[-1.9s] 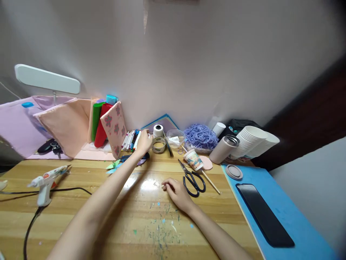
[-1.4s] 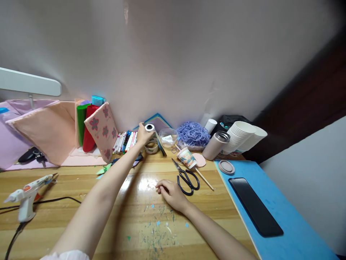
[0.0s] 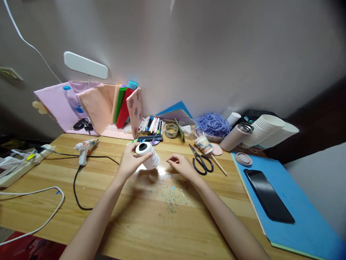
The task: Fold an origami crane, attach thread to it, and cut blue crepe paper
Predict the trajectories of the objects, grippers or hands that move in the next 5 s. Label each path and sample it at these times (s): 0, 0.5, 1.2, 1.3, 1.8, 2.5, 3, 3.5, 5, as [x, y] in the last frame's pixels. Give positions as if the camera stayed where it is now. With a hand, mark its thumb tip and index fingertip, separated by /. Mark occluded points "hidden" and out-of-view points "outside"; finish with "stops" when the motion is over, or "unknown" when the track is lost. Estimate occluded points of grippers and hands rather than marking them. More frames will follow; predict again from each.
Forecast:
printed paper cup with wooden stick: [204, 145] [204, 144] [200, 150] [189, 152] [177, 155] [174, 151] [175, 159] [182, 164] [184, 176]
pink perforated disc: [216, 149] [216, 149] [216, 149] [216, 149] [216, 149] [216, 149] [214, 148] [212, 141] [199, 144]
left hand: [151, 153]/[145, 146] [153, 156]/[146, 149] [165, 158]/[162, 145] [172, 150]/[174, 141] [171, 138]/[173, 139] [181, 143]/[170, 132] [187, 159]/[180, 138] [192, 169]/[189, 142] [197, 177]/[196, 155]
right hand: [170, 162]/[168, 163] [203, 154]/[204, 146] [207, 170]/[204, 168] [198, 171]/[195, 170] [186, 172]/[184, 173] [188, 168]/[184, 168] [211, 153]/[212, 145] [212, 137]/[205, 136] [208, 138]/[188, 137]

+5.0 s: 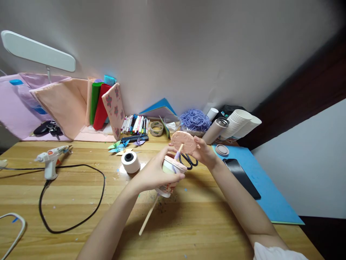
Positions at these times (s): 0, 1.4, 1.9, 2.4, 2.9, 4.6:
printed paper cup with wooden stick: [171, 176] [169, 157] [169, 157] [170, 158] [173, 160] [178, 144]
pink perforated disc: [183, 142] [174, 138] [173, 139] [173, 139] [176, 136] [173, 156]
left hand: [184, 177]/[181, 154] [181, 165]/[173, 142] [178, 165]/[171, 138] [179, 166]/[175, 140] [181, 166]/[179, 149] [157, 146]/[163, 146]
right hand: [192, 136]/[173, 136] [175, 152]/[167, 135] [172, 157]/[166, 137] [180, 153]/[169, 136] [186, 140]/[181, 135] [200, 140]/[197, 138]

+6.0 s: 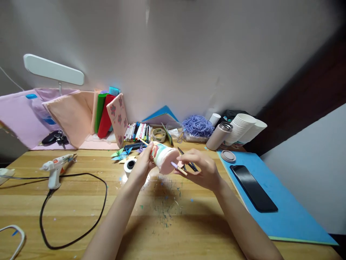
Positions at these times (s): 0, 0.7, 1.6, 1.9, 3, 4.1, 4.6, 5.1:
printed paper cup with wooden stick: [164, 157] [156, 155] [157, 159] [157, 161] [159, 164] [155, 171] [169, 157] [158, 151]
left hand: [154, 142]/[161, 145] [162, 153]/[156, 143] [167, 161]/[161, 148] [168, 163]/[160, 142] [170, 160]/[166, 145] [150, 163]/[153, 136] [161, 162]/[159, 136] [165, 162]/[160, 144]
right hand: [177, 169]/[177, 162] [163, 169]/[160, 173] [157, 173]/[155, 175] [154, 176]/[153, 174] [165, 174]/[161, 170] [170, 191]/[163, 179] [176, 179]/[166, 172] [175, 162]/[172, 151]

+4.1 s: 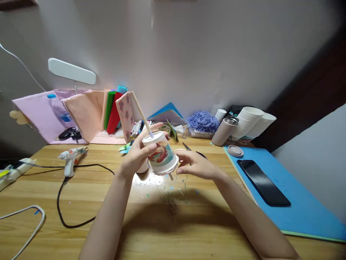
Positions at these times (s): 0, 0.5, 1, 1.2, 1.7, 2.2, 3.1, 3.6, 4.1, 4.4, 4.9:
printed paper cup with wooden stick: [160, 153] [173, 142] [162, 138] [165, 141] [163, 141] [160, 141] [163, 144] [164, 140] [167, 143] [167, 145] [166, 150]
left hand: [155, 143]/[158, 123] [165, 144]/[164, 123] [169, 147]/[164, 132] [172, 150]/[167, 133] [171, 148]/[165, 135] [168, 147]/[162, 135] [172, 149]/[167, 136] [170, 145]/[164, 133] [173, 149]/[168, 135] [175, 152]/[169, 136] [172, 156]/[168, 142]
right hand: [174, 173]/[168, 164] [180, 162]/[170, 158] [179, 148]/[176, 139] [179, 147]/[178, 147] [191, 140]/[189, 143] [198, 135]/[197, 138] [180, 147]/[180, 151] [167, 161]/[165, 162] [167, 165]/[166, 160] [167, 169]/[164, 161] [182, 162]/[178, 149]

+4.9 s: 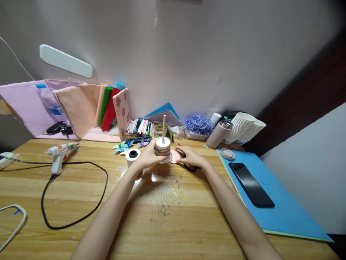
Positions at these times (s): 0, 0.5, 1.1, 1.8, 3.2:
printed paper cup with wooden stick: [163, 150] [164, 153] [171, 160] stops
pink perforated disc: [174, 156] [174, 156] [178, 116] [173, 124] [173, 129]
left hand: [168, 156]/[165, 143] [169, 149]/[165, 136] [177, 157]/[176, 141] [177, 157]/[175, 141] [180, 137]/[169, 117]
right hand: [177, 163]/[174, 149] [175, 160]/[173, 151] [188, 120]/[185, 116] [184, 130]/[176, 125] [185, 138]/[177, 133]

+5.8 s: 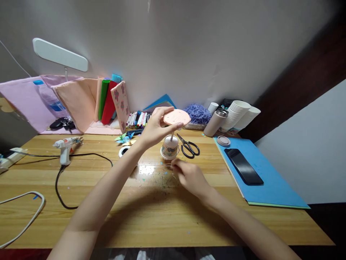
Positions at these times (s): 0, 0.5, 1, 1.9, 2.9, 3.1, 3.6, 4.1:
white thread spool: [126, 155] [126, 176] stops
left hand: [181, 126]/[176, 109] [183, 126]/[177, 109] [183, 125]/[178, 108] [181, 121]/[174, 107] [181, 119]/[182, 110] [182, 121]/[184, 111] [182, 124]/[186, 114] [181, 121]/[190, 114]
right hand: [175, 168]/[171, 169] [203, 143]/[204, 141] [211, 131]/[206, 132] [186, 133]/[187, 130] [188, 123]/[189, 117] [187, 122]/[190, 114] [187, 120]/[189, 114] [188, 117]/[191, 115]

